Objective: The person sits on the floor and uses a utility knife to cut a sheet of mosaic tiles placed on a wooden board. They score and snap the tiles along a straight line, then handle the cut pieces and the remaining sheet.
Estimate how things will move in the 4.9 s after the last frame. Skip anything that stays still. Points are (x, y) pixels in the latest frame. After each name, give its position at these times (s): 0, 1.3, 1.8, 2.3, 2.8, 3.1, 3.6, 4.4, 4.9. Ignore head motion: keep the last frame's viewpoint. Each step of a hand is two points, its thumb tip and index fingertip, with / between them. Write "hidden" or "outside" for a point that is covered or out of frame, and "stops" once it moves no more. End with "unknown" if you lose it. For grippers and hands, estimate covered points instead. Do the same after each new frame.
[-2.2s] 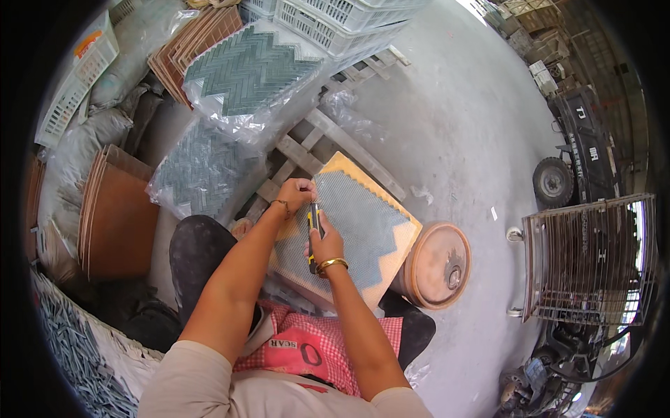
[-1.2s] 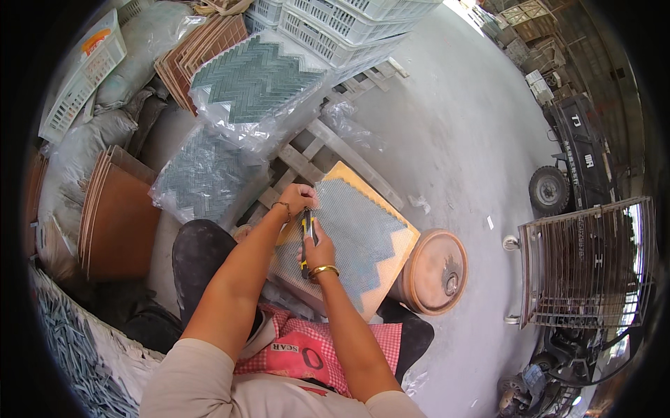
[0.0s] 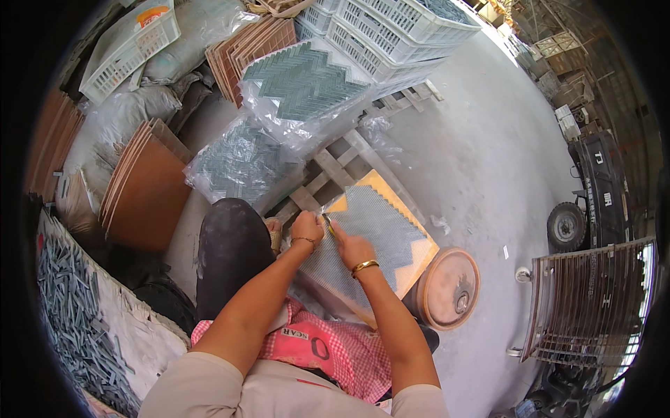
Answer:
yellow and black utility knife: (331, 227) (341, 257) (330, 251) (317, 251) (307, 248) (299, 249) (290, 251) (299, 250) (305, 249)
left hand: (318, 223)/(316, 224) (323, 230)/(321, 227) (320, 233)/(319, 231) (317, 229)/(314, 227) (315, 227)/(314, 224) (314, 226)/(314, 222) (329, 211)/(329, 208) (358, 278)/(364, 262) (300, 250)/(294, 249)
right hand: (340, 240)/(334, 221) (342, 269)/(348, 247) (331, 263)/(337, 243) (317, 263)/(326, 245) (305, 260)/(315, 242) (297, 262)/(308, 245) (291, 262)/(295, 244) (330, 293)/(339, 271) (318, 265)/(311, 243)

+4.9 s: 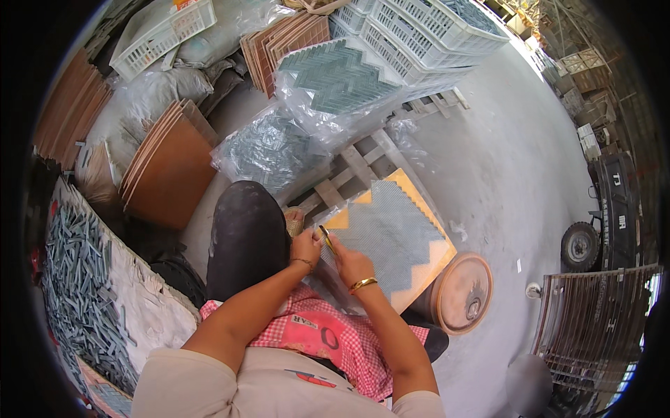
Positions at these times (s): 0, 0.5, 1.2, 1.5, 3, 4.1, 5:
yellow and black utility knife: (328, 239) (330, 242) (335, 260) (333, 263) (432, 219) (369, 210) (375, 215)
gray mesh-backed mosaic tile sheet: (382, 239) (379, 240) (382, 243) (383, 243) (390, 235) (396, 249) (394, 249)
left hand: (321, 241)/(316, 238) (323, 240)/(319, 239) (326, 237)/(322, 238) (323, 238)/(320, 238) (348, 220)/(340, 217) (360, 198)/(359, 198) (361, 200)/(359, 198)
right hand: (339, 256)/(334, 234) (336, 265)/(333, 243) (342, 283)/(337, 261) (341, 281)/(337, 259) (427, 231)/(439, 219) (370, 224)/(376, 205) (379, 228)/(382, 206)

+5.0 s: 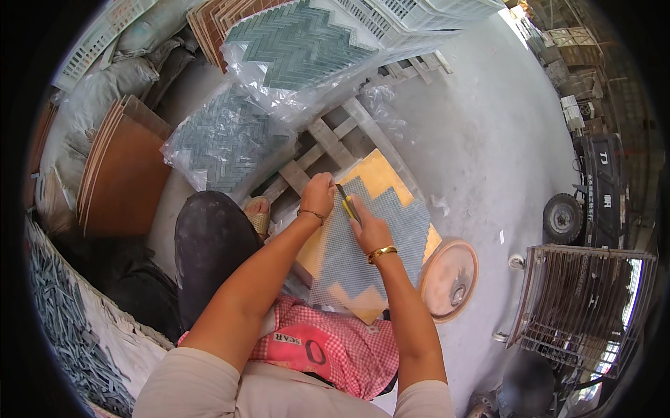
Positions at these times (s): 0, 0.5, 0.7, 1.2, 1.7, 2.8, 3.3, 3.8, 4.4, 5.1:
yellow and black utility knife: (349, 206) (346, 203) (347, 202) (344, 199) (348, 207) (341, 217) (348, 207) (340, 210) (343, 213) (338, 215)
left hand: (332, 187)/(329, 186) (331, 187)/(327, 186) (331, 187)/(327, 186) (331, 188)/(328, 185) (330, 187)/(328, 186) (329, 185)/(327, 184) (324, 199)/(323, 193) stops
right hand: (354, 221)/(356, 195) (352, 218)/(354, 193) (351, 218)/(353, 192) (352, 218)/(352, 192) (354, 224)/(355, 199) (343, 232)/(349, 209) (350, 224)/(357, 197) (344, 225)/(344, 199) (351, 226)/(347, 209) (342, 228)/(342, 205)

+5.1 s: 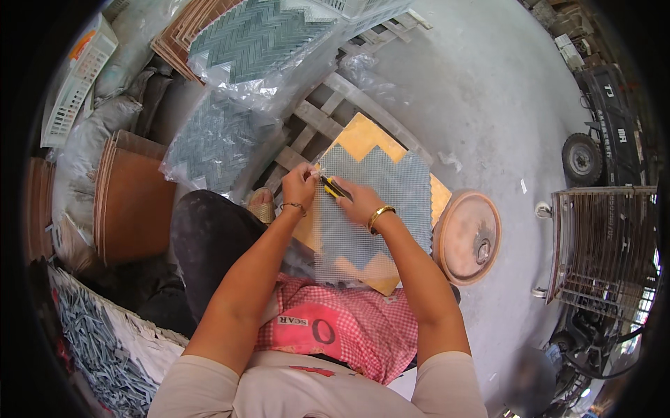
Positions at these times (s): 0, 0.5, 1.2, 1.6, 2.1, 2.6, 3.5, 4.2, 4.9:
yellow and black utility knife: (334, 188) (336, 194) (330, 195) (329, 201) (341, 198) (326, 198) (326, 206) (325, 207) (330, 216)
left hand: (316, 174)/(313, 174) (313, 175)/(310, 175) (311, 172)/(309, 171) (309, 173)/(309, 171) (308, 191)/(307, 188) (309, 193)/(305, 192) (305, 191)/(302, 190) (305, 202)/(302, 200) (303, 202)/(302, 200)
right hand: (340, 200)/(337, 178) (349, 205)/(341, 185) (334, 210)/(334, 188) (335, 215)/(333, 192) (347, 213)/(347, 188) (338, 211)/(329, 192) (332, 221)/(331, 197) (341, 216)/(330, 202) (339, 231)/(335, 207)

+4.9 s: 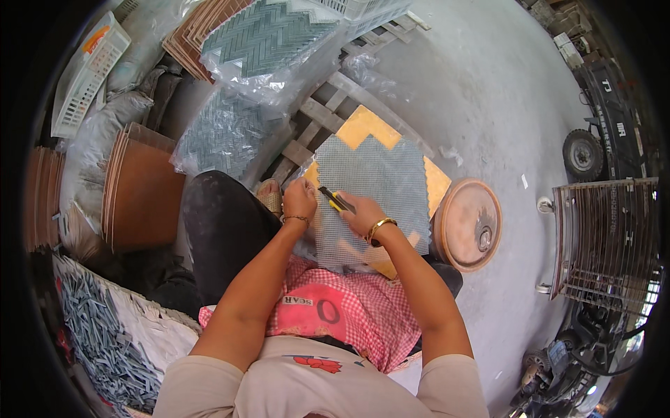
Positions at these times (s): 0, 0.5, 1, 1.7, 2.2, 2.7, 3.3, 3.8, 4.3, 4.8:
yellow and black utility knife: (336, 201) (328, 202) (338, 210) (327, 201) (332, 206) (331, 219) (327, 211) (329, 212) (354, 218) (336, 219)
left hand: (310, 188)/(309, 186) (310, 187)/(309, 185) (307, 191)/(308, 186) (311, 197)/(308, 196) (309, 194)/(306, 193) (307, 192)/(306, 190) (312, 212)/(308, 209) stops
right hand: (345, 215)/(341, 192) (333, 215)/(333, 195) (341, 224)/(343, 201) (342, 210)/(333, 198) (340, 219)/(335, 197) (339, 231)/(335, 209) (342, 220)/(331, 206) (343, 219)/(334, 207) (360, 233)/(359, 206) (346, 232)/(342, 208)

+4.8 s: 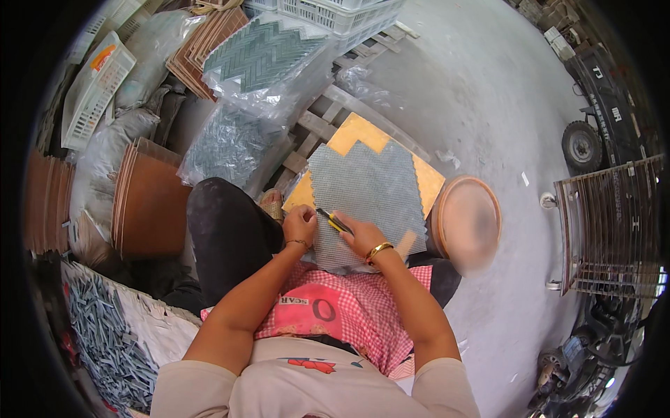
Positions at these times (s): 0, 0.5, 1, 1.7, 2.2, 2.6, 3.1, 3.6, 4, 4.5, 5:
yellow and black utility knife: (334, 222) (329, 225) (345, 231) (341, 231) (332, 231) (331, 233) (329, 232) (353, 227) (329, 232) stops
right hand: (343, 234)/(339, 211) (336, 237)/(332, 215) (350, 245)/(349, 224) (344, 246)/(347, 222) (338, 245)/(338, 222) (337, 247)/(337, 223) (334, 246)/(336, 224) (355, 242)/(358, 220) (338, 246)/(334, 223) stops

